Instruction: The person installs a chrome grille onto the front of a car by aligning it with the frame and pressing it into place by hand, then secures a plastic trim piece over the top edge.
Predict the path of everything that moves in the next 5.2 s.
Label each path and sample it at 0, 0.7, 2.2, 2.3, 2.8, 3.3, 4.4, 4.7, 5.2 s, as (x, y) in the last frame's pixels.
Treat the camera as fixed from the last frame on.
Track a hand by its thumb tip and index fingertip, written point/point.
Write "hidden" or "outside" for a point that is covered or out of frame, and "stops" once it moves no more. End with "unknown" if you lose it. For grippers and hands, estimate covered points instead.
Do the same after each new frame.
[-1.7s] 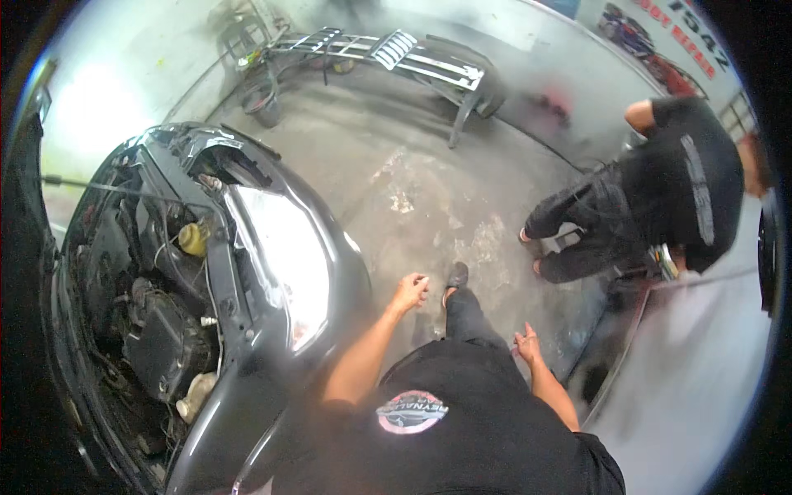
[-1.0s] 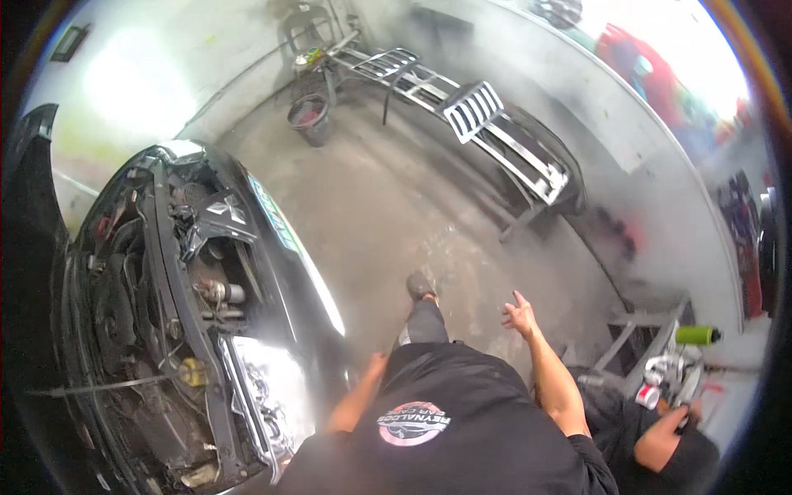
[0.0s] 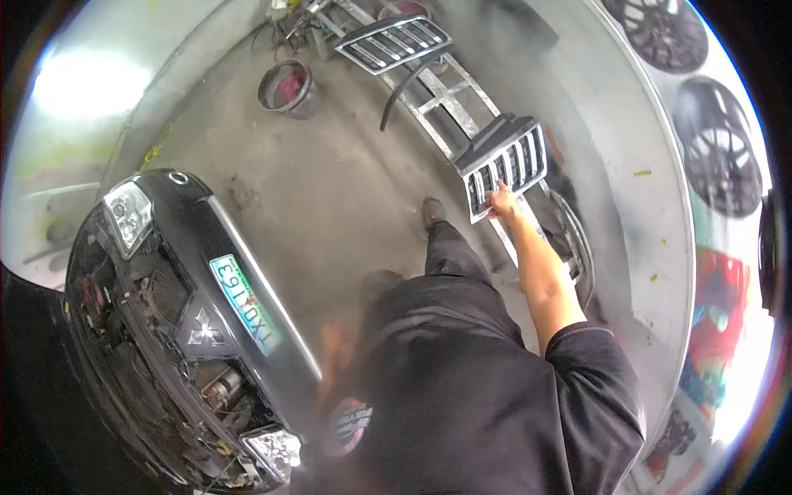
chrome and black slatted grille half: (502, 168) (499, 177) (337, 179) (304, 194) (218, 246) (186, 186) (161, 177) (153, 181) (156, 181)
left hand: (343, 319)/(342, 322) (333, 307)/(333, 311) (317, 270)/(327, 264) (300, 278)/(310, 267) (246, 351)/(250, 333) (96, 374)/(93, 352) (154, 285)/(159, 287) (158, 303)/(166, 329) (161, 309)/(166, 334)
right hand: (486, 196)/(487, 179) (528, 164)/(545, 162) (335, 93)/(337, 75) (286, 108)/(288, 90) (168, 178)/(175, 166) (138, 134)/(144, 136) (107, 152)/(113, 156) (99, 162)/(106, 164) (102, 162)/(109, 165)

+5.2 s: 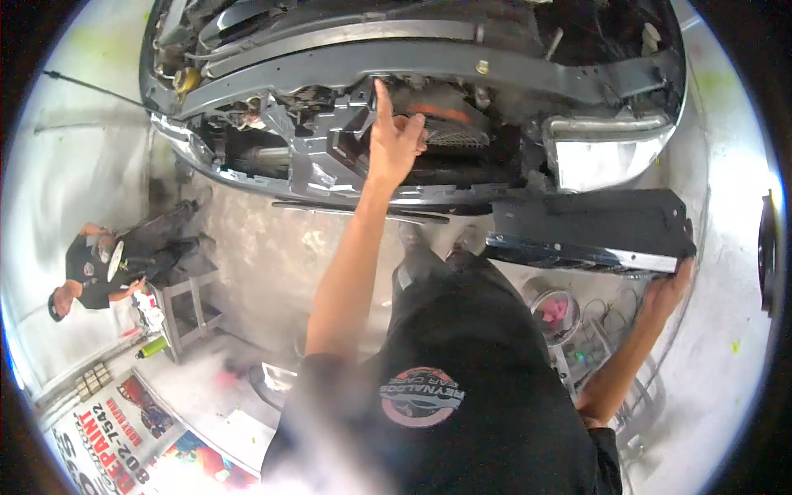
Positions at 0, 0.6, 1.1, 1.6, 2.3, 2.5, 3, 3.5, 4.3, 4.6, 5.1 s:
chrome and black slatted grille half: (588, 245) (558, 231) (557, 261) (541, 261) (511, 241) (488, 219) (488, 197) (432, 202) (254, 213) (241, 213) (241, 226)
left hand: (417, 118)/(376, 87) (453, 193)/(462, 187) (471, 254)/(473, 254) (457, 277)/(461, 259) (407, 257)/(407, 239) (373, 234)/(392, 234) (377, 220)/(395, 214) (318, 235)/(340, 224) (202, 204)/(213, 187) (199, 198)/(209, 182) (188, 212)/(202, 193)
right hand: (692, 252)/(684, 226) (672, 229)/(661, 207) (657, 262)/(642, 236) (647, 257)/(628, 231) (639, 247)/(608, 205) (605, 204)/(581, 185) (606, 168)/(582, 158) (551, 165)/(542, 160) (306, 253)/(324, 215) (297, 249)/(312, 209) (294, 267)/(300, 212)

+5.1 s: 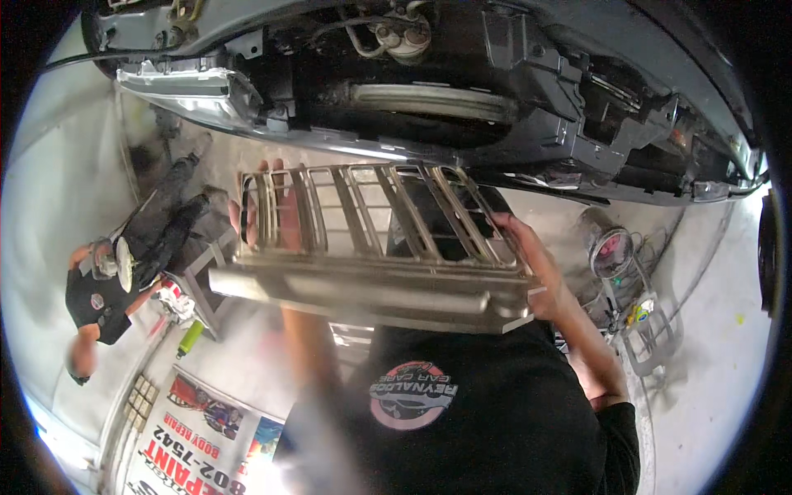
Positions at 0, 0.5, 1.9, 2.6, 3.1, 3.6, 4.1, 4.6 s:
chrome and black slatted grille half: (375, 229) (365, 220) (388, 113) (397, 114) (398, 113) (397, 114) (403, 112) (404, 118)
left hand: (231, 207)/(247, 167) (236, 180)/(253, 157) (272, 134)/(274, 127) (293, 134)/(255, 125) (335, 128)/(262, 113) (405, 117)/(330, 74) (381, 102)/(337, 62) (360, 101)/(312, 66)
right hand: (494, 289)/(509, 216) (486, 285)/(523, 201) (533, 182)/(595, 154) (537, 180)/(595, 152) (477, 195)/(473, 160) (473, 197)/(463, 165) (493, 226)/(489, 216) (451, 201)/(465, 195)

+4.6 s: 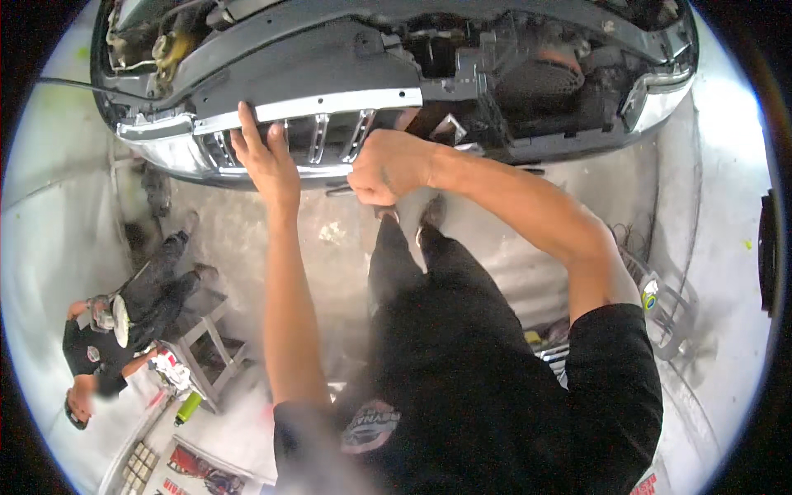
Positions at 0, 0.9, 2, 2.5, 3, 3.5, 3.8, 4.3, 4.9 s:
chrome and black slatted grille half: (309, 127) (310, 127) (309, 121) (298, 129) (304, 125) (274, 138) (273, 150) (264, 143) (262, 154)
left hand: (277, 123)/(244, 103) (311, 131)/(246, 103) (301, 145)/(254, 131) (286, 153)/(245, 143) (295, 149)/(244, 139) (294, 149)/(248, 143) (304, 140)/(250, 140) (297, 144)/(259, 141) (283, 154)/(243, 152)
right hand: (367, 191)/(378, 184) (419, 114)/(415, 86) (446, 96)/(441, 73) (378, 165)/(395, 155) (325, 282)/(328, 268) (232, 196)/(240, 185) (214, 169)/(222, 156) (232, 195)/(232, 186) (246, 143)/(228, 147)

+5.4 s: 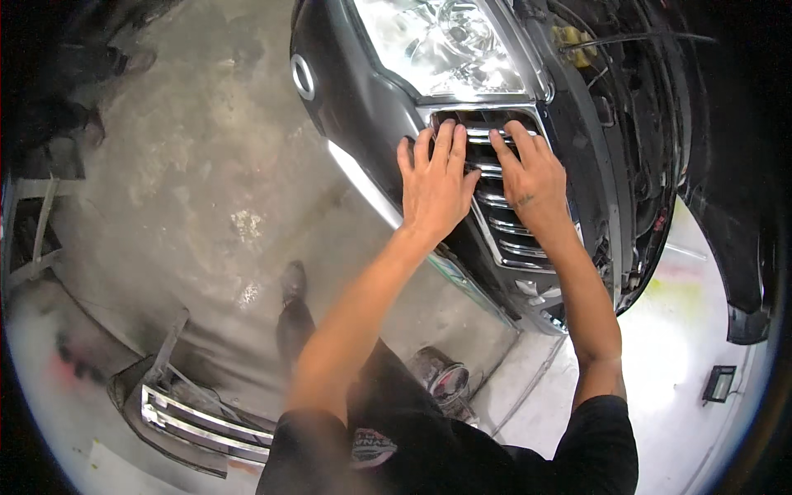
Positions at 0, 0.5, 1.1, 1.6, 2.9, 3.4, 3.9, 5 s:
chrome and black slatted grille half: (501, 183) (511, 180) (510, 186) (510, 190) (503, 187) (503, 189) (505, 193) (494, 203)
left hand: (473, 173)/(460, 130) (476, 184)/(457, 129) (461, 176)/(447, 126) (472, 179)/(460, 128) (474, 197)/(474, 142) (447, 201)/(452, 155) (427, 155)/(440, 130) (423, 148)/(397, 132)
right hand: (508, 161)/(498, 134) (505, 211)/(506, 180) (533, 223)/(544, 191) (535, 221)/(547, 194) (511, 199)/(509, 172) (505, 214)/(505, 186) (432, 192)/(451, 165) (439, 170)/(448, 184)

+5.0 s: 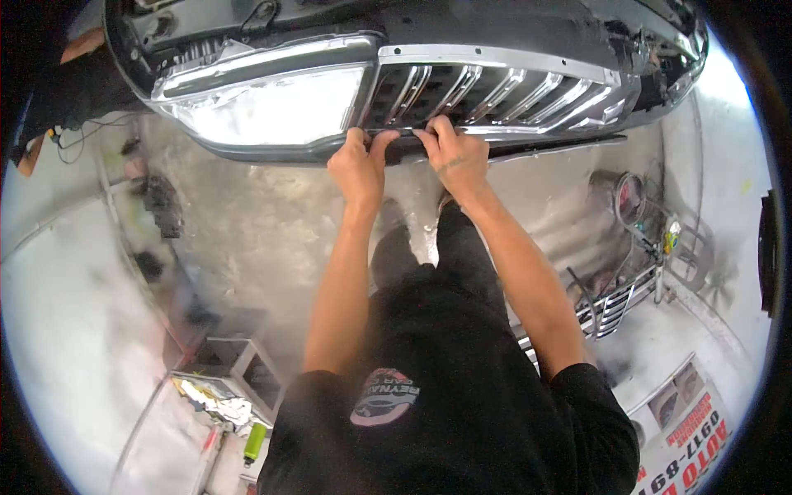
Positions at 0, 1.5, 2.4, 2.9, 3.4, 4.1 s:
left hand: (394, 132)/(369, 148) (428, 179)/(408, 136) (391, 99)/(397, 57) (364, 74)/(396, 53) (358, 122)/(391, 52) (359, 124)/(386, 53)
right hand: (420, 134)/(436, 133) (472, 169)/(470, 129) (485, 206)/(492, 172) (480, 209)/(484, 178) (425, 177)/(434, 141) (418, 175)/(435, 135)

